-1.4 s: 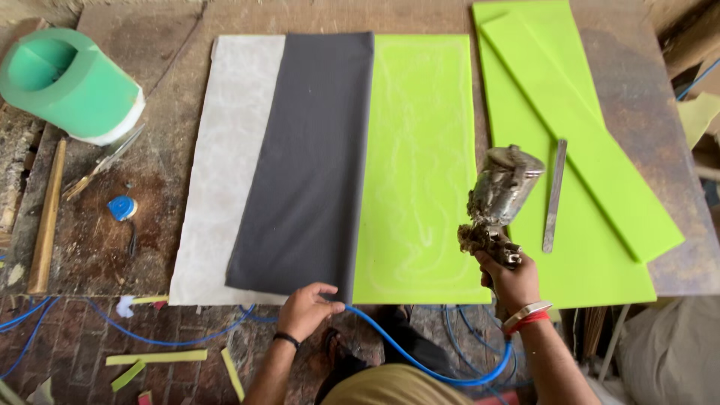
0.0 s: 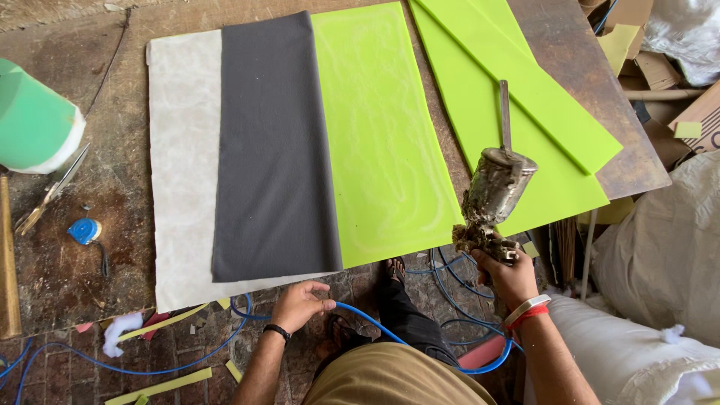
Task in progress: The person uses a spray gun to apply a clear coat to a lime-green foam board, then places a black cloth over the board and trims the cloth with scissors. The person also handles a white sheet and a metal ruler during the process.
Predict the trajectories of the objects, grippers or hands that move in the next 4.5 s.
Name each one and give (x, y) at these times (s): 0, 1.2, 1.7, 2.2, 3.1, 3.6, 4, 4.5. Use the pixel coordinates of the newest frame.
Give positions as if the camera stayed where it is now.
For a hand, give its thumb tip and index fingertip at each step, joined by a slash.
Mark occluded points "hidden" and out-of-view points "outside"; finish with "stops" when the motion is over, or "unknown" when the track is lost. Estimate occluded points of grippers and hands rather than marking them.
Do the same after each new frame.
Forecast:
glue-crusted metal spray gun: (493, 205) (460, 173) (406, 160) (468, 155) (518, 137) (443, 89) (159, 145) outside
blue air hose: (380, 327) (360, 311) (341, 322) (370, 337) (373, 311) (322, 286) (146, 364) outside
left hand: (335, 303)/(328, 289) (336, 206)/(332, 208) (296, 245)/(300, 249) (288, 269)/(297, 284) (276, 290)/(284, 289) (224, 319)/(229, 320) (84, 386)/(108, 386) outside
right hand: (475, 250)/(481, 235) (447, 225)/(446, 215) (403, 213)/(412, 192) (445, 211)/(459, 185) (474, 187)/(494, 166) (404, 148)/(420, 124) (155, 212)/(166, 182) (4, 245)/(28, 226)

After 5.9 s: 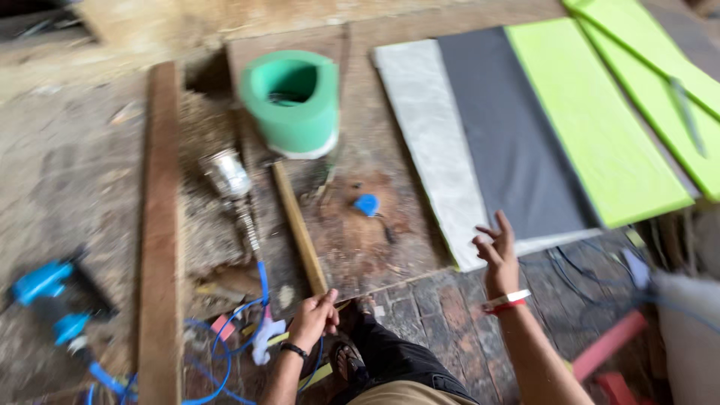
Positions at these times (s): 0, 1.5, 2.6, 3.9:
white leatherette sheet with dark backing: (478, 141) (533, 124) (516, 146) (513, 135)
left hand: (333, 293)/(334, 312) (558, 208)/(554, 196) (564, 186)/(539, 167) (540, 139)/(525, 129)
right hand: (480, 236)/(500, 210) (717, 204)/outside (657, 216)/(658, 222) (582, 170)/(580, 147)

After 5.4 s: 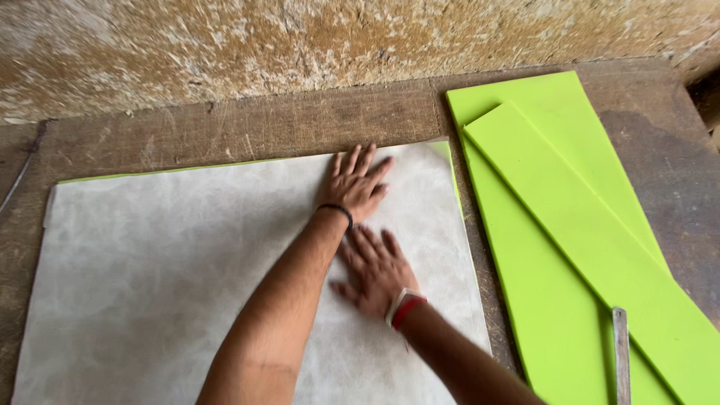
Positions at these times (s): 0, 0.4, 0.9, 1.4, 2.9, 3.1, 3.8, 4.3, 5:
white leatherette sheet with dark backing: (253, 287) (283, 264) stops
metal ruler blade: (621, 358) (621, 358) (621, 358) hidden (509, 267) (390, 218) (132, 159) (131, 163) (270, 149)
left hand: (388, 183)/(390, 156) (361, 192)/(350, 156) (355, 189)/(339, 152) (345, 205)/(323, 165) (332, 291)/(313, 249) (198, 252)/(165, 223) (130, 189)/(79, 174) stops
right hand: (336, 284)/(342, 239) (360, 185)/(377, 141) (382, 159)/(414, 117) (397, 162)/(433, 120) (508, 337)/(516, 324) (431, 280)/(430, 267) (194, 141)/(189, 140) (197, 150)/(194, 151) (311, 141)/(306, 142)

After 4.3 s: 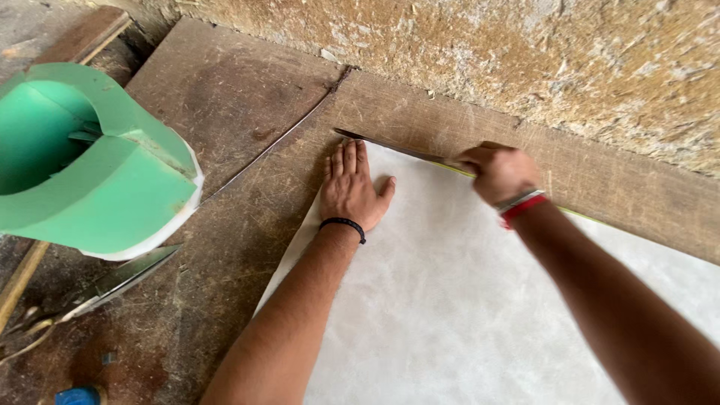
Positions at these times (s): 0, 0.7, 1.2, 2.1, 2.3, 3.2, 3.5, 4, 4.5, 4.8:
metal ruler blade: (399, 149) (529, 196) (495, 185) (551, 211) (650, 241) (447, 142) (444, 123) (480, 90) hidden hidden
thin lime-green foam offcut strips: hidden (406, 153) (406, 153) (406, 153) (406, 153) (428, 156) (432, 154) (469, 143) outside outside
left hand: (393, 177)/(356, 139) (388, 179)/(353, 140) (443, 200)/(404, 162) (540, 252)/(496, 199) (538, 251)/(495, 199) (536, 252)/(495, 198) (540, 249)/(496, 196) (540, 248)/(497, 195) (542, 259)/(512, 207) outside
right hand: (469, 166)/(458, 163) (599, 215)/(583, 210) (578, 209)/(565, 202) (644, 235)/(628, 226) (719, 260)/(703, 250) (505, 182)/(509, 169) (498, 178)/(505, 176) (527, 164)/(527, 165) outside outside

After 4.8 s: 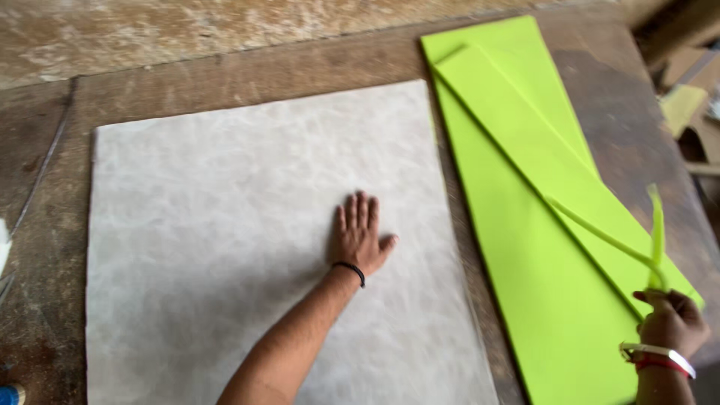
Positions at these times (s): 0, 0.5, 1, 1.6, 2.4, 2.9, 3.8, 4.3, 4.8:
white leatherette sheet with dark backing: (276, 247) (276, 247) (276, 247) (276, 247) (276, 247) (301, 270) (284, 288) (307, 341) outside
metal ruler blade: hidden hidden (576, 304) (299, 324) (55, 327) (55, 327) (55, 327) (55, 327) hidden
thin lime-green foam offcut strips: (636, 250) outside hidden hidden hidden hidden hidden hidden hidden
left hand: (394, 236)/(372, 198) (440, 360)/(432, 313) (391, 384)/(389, 342) outside outside/(66, 401) (123, 400)/(133, 376) outside outside outside
right hand: (652, 293)/(652, 295) outside (553, 374)/(558, 364) (318, 403)/(321, 382) (107, 384)/(122, 362) outside outside outside outside

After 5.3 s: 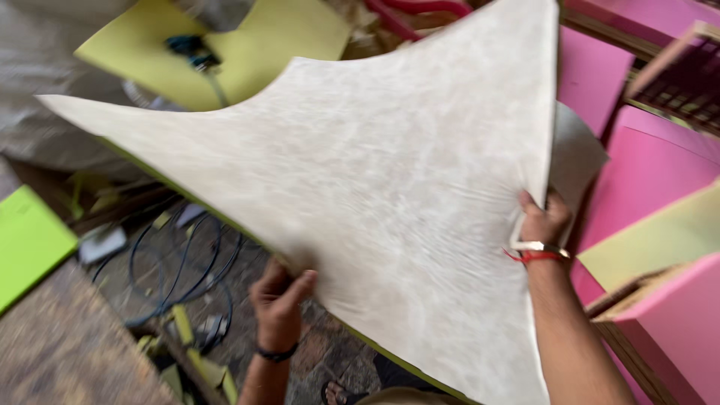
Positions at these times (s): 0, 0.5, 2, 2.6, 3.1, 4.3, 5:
white leatherette sheet with dark backing: (382, 186) (610, 248) hidden hidden hidden hidden hidden
large lime-green foam board: (191, 197) (508, 152) hidden hidden hidden hidden hidden
wide lime-green foam panel: (28, 242) (28, 242) (28, 242) (28, 242) (28, 242) outside outside
left hand: (307, 275)/(302, 253) (512, 238)/(524, 217) (111, 350)/(119, 344) (29, 323)/(39, 322) (26, 309)/(37, 313) (131, 283)/(139, 293) (114, 353)/(126, 367)
right hand: (522, 196)/(530, 182) (692, 315)/(719, 302) (172, 254)/(172, 250) (42, 224)/(32, 217) outside/(0, 191) outside (100, 279)/(112, 286)

